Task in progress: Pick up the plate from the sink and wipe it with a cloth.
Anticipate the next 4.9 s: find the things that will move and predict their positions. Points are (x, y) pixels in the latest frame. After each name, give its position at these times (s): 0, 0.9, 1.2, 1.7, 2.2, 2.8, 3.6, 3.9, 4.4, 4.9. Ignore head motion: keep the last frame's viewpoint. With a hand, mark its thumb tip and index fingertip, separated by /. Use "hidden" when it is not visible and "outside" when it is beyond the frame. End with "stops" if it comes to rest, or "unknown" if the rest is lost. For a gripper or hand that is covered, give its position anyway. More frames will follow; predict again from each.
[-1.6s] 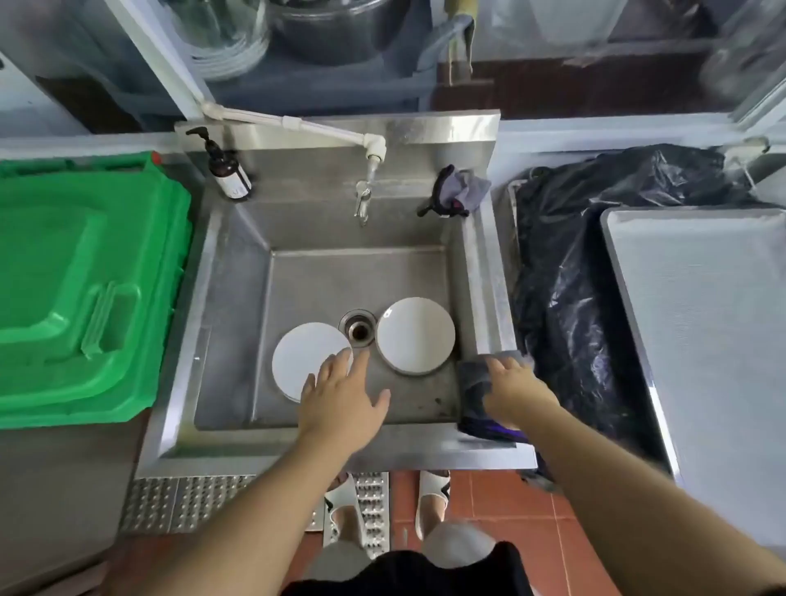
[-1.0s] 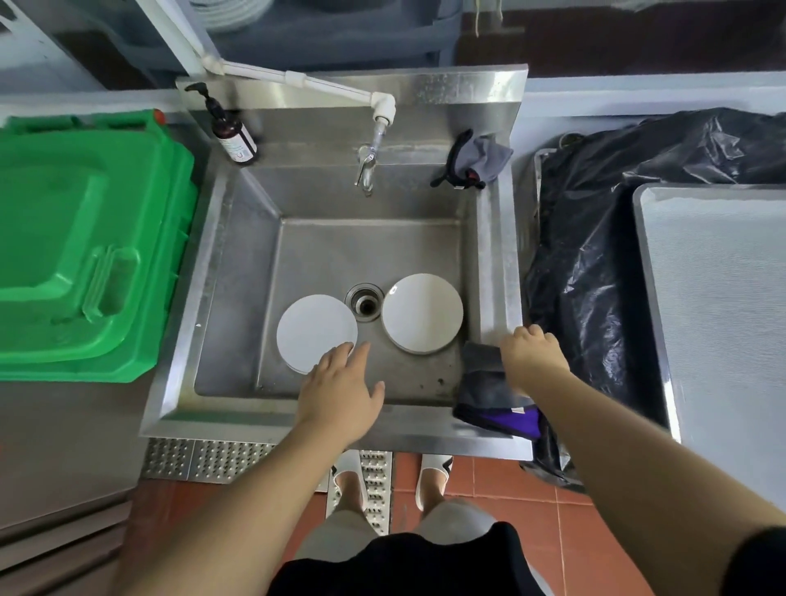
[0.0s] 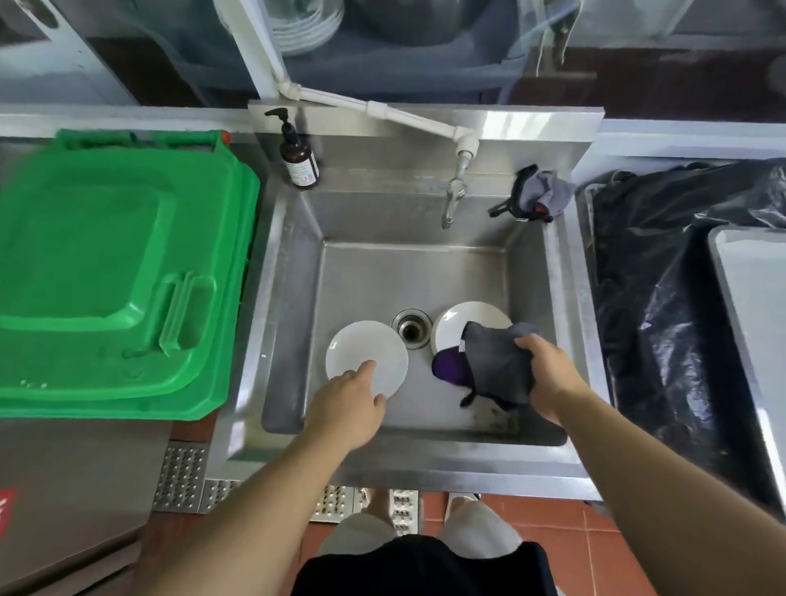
white round plate: (366, 360) (366, 360) (366, 360) (368, 362) (367, 363) (354, 363) (378, 272) (416, 157) (535, 9) (608, 21)
grey and purple cloth: (491, 364) (451, 373) (446, 380) (446, 375) (444, 376) (459, 367) (552, 291) (653, 172) outside outside
left hand: (379, 390)/(371, 361) (341, 379)/(334, 372) (329, 373)/(322, 370) (331, 379)/(328, 379) (326, 380)/(328, 379) (331, 372)/(325, 364) (353, 310)/(348, 282) (376, 223)/(369, 173) (504, 120)/(531, 31) (569, 113)/outside
right hand: (515, 339)/(508, 341) (460, 364)/(461, 364) (454, 365)/(454, 360) (453, 361)/(453, 355) (451, 362)/(452, 357) (467, 348)/(469, 349) (588, 259)/(574, 247) (751, 91)/(675, 111) (544, 54)/outside outside

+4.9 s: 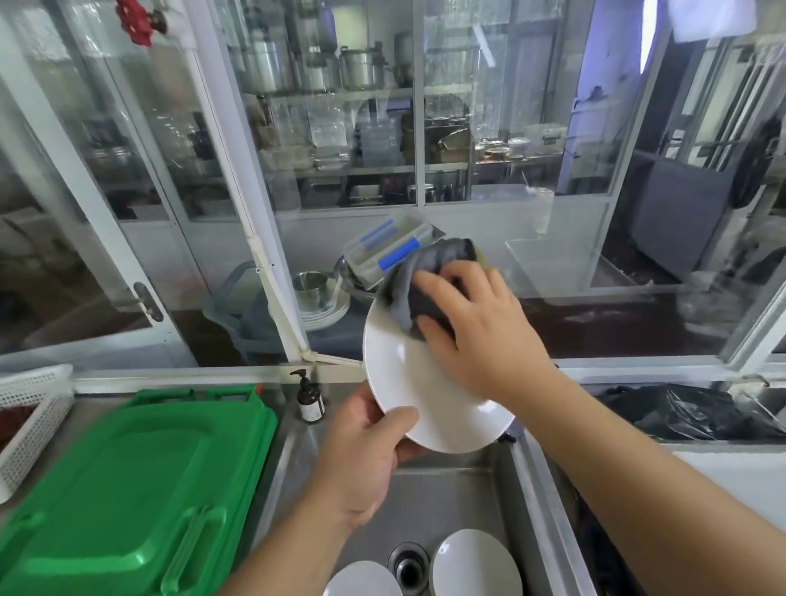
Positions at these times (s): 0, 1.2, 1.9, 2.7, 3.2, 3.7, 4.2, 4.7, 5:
white round plate: (438, 369) (414, 319) (414, 331) (424, 346) (427, 319) (429, 347) (426, 337) (428, 338) (438, 349)
grey and purple cloth: (430, 289) (455, 329) (485, 320) (513, 363) (484, 381) (511, 365) (495, 383) (430, 358) (439, 303)
left hand: (416, 412)/(423, 374) (399, 378)/(403, 339) (398, 394)/(403, 358) (377, 338)/(389, 329) (396, 344)/(404, 320) (379, 339)/(392, 334) (389, 368)/(405, 349) (393, 380)/(410, 351) (403, 388)/(417, 367)
right hand: (426, 316)/(419, 279) (454, 351)/(454, 329) (468, 298)/(471, 274) (484, 324)/(483, 318) (476, 335)/(472, 340) (489, 324)/(492, 326) (482, 343)/(493, 349) (432, 388)/(424, 356) (443, 322)/(436, 285)

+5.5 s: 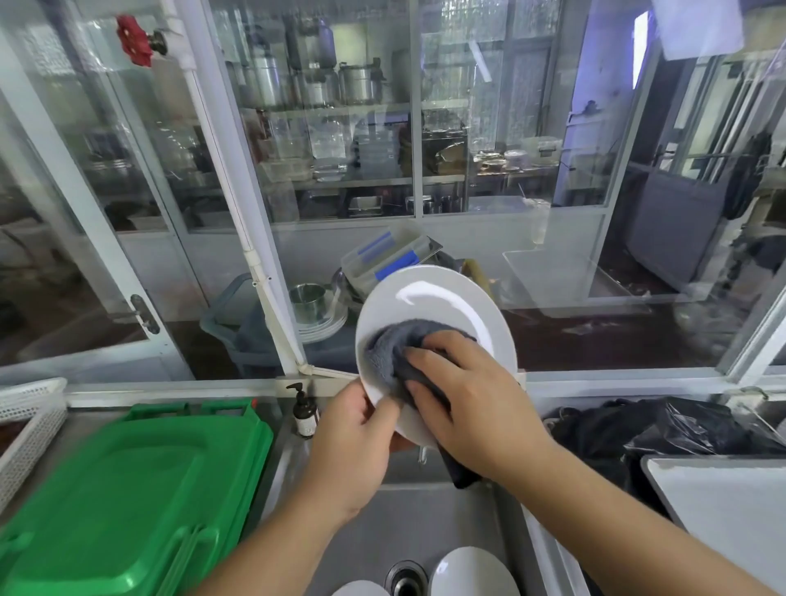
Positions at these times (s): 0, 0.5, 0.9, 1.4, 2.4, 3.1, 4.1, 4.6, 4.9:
white round plate: (436, 354) (423, 355) (423, 347) (432, 382) (425, 352) (401, 334) (445, 375) (447, 362) (452, 368)
grey and purple cloth: (415, 362) (478, 326) (488, 387) (504, 371) (491, 380) (474, 433) (493, 450) (499, 443) (503, 449)
left hand: (394, 401)/(410, 391) (386, 394)/(400, 378) (403, 396)/(406, 363) (389, 384)/(402, 376) (391, 393)/(401, 364) (372, 378)/(378, 359) (376, 419)/(397, 363) (355, 349)/(392, 363) (389, 367)/(407, 360)
right hand: (414, 377)/(408, 352) (469, 301)/(481, 285) (476, 347)/(471, 352) (482, 334)/(485, 340) (482, 336)/(486, 347) (462, 381)/(460, 407) (479, 378)/(455, 371) (494, 359)/(465, 351) (500, 367)/(471, 356)

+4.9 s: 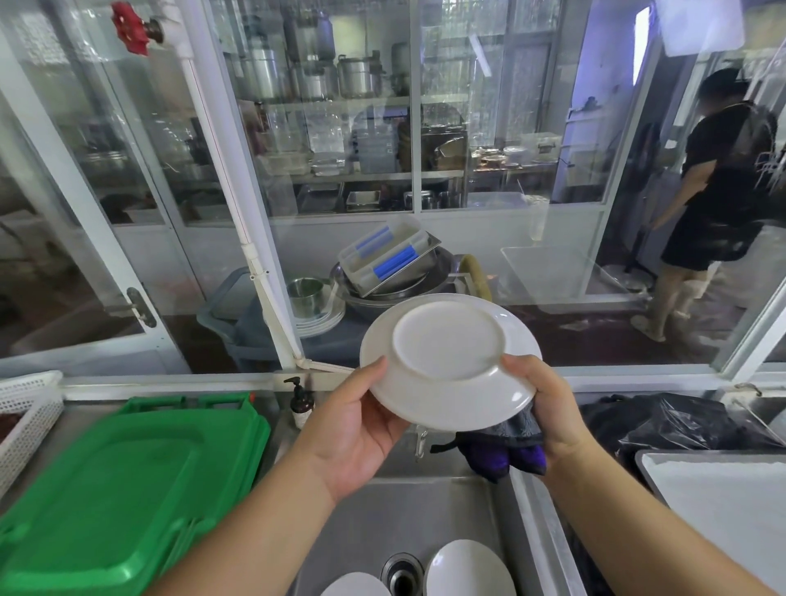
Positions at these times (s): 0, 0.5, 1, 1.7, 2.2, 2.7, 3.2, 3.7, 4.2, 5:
white round plate: (451, 361) (420, 362) (436, 387) (423, 387) (404, 351) (396, 335) (407, 383) (425, 371) (417, 368) (420, 358)
grey and purple cloth: (501, 442) (513, 422) (435, 297) (420, 308) (467, 347) (462, 396) (497, 389) (420, 302) (462, 334) (493, 390)
left hand: (388, 360)/(405, 354) (392, 378)/(390, 349) (424, 399)/(430, 375) (417, 404)/(420, 375) (397, 390)/(397, 361) (401, 379)/(384, 343) (373, 377)/(386, 358) (404, 372)/(413, 355) (401, 383)/(410, 362) (399, 356)/(396, 342)
right hand: (499, 361)/(470, 350) (523, 364)/(493, 380) (425, 320)/(428, 293) (416, 325)/(415, 304) (460, 283)/(455, 300) (461, 328)/(436, 344) (472, 324)/(462, 345) (406, 290)/(409, 259) (446, 276)/(451, 296) (483, 322)/(468, 345)

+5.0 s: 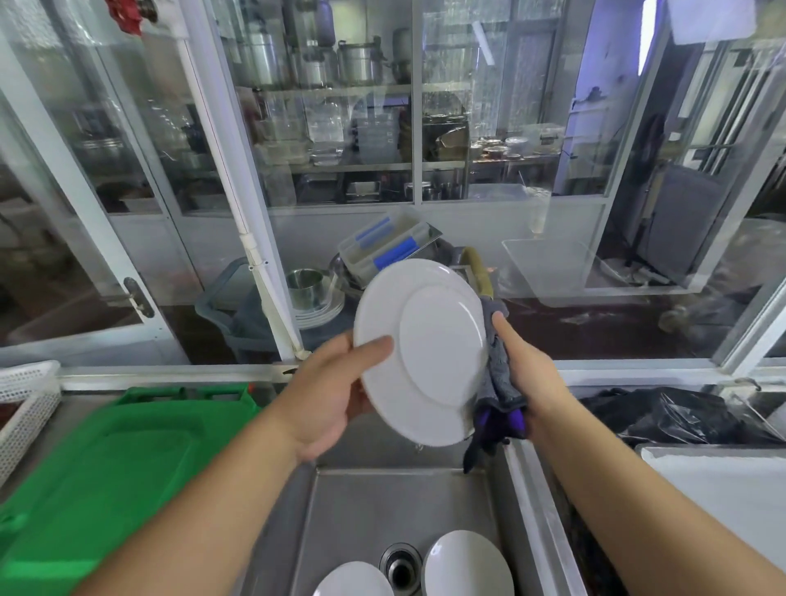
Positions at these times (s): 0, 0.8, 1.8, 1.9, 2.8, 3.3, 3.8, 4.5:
white round plate: (422, 351) (404, 325) (389, 330) (395, 336) (407, 342) (398, 342) (387, 327) (399, 353)
grey and purple cloth: (496, 383) (450, 400) (430, 359) (415, 347) (436, 324) (474, 356) (413, 376) (479, 369)
left hand: (403, 349)/(399, 334) (412, 361)/(409, 335) (380, 336)/(388, 325) (388, 343)/(397, 330) (410, 360)/(416, 368) (391, 358)/(398, 339) (363, 344)/(372, 327) (386, 370)/(389, 346)
right hand: (487, 315)/(471, 338) (467, 324)/(443, 348) (426, 352)/(426, 352) (414, 349)/(412, 335) (425, 300)/(422, 280) (468, 303)/(460, 310) (404, 389)/(405, 361) (471, 322)/(473, 328)

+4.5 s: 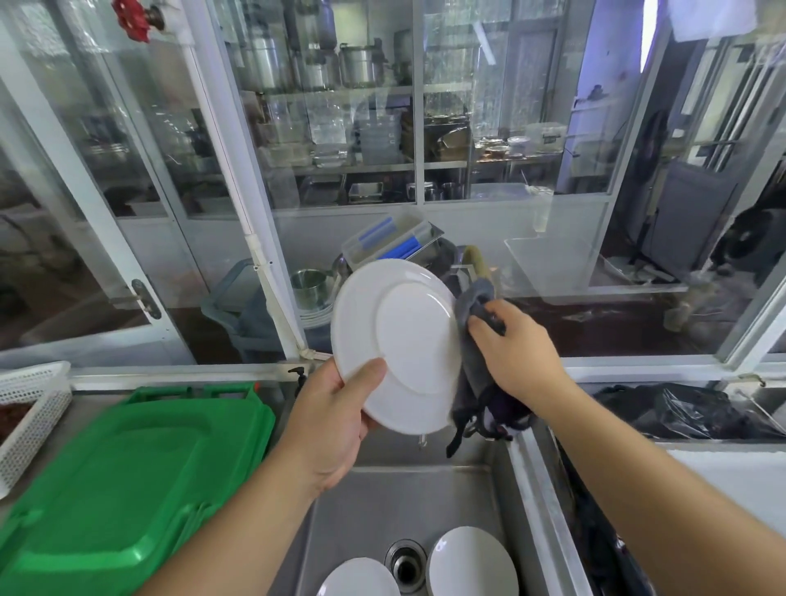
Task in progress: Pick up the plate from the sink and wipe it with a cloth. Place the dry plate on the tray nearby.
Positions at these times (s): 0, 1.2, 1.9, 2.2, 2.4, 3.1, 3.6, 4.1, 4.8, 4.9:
white round plate: (400, 347) (526, 389) (555, 476) (596, 536) (655, 574) outside outside outside outside outside
grey and purple cloth: (479, 362) (550, 483) outside outside outside outside outside outside outside outside
left hand: (387, 362)/(391, 340) (493, 472)/(500, 405) (454, 436)/(472, 413) (496, 473)/(518, 452) (537, 491)/(560, 475) (769, 571)/(782, 557) (771, 558)/(768, 546) (780, 553)/(774, 554) (769, 549)/(765, 560) (777, 556)/outside
right hand: (471, 317)/(473, 323) (584, 374)/(510, 368) (651, 471)/(588, 457) (700, 562)/(689, 556) outside outside outside outside outside outside

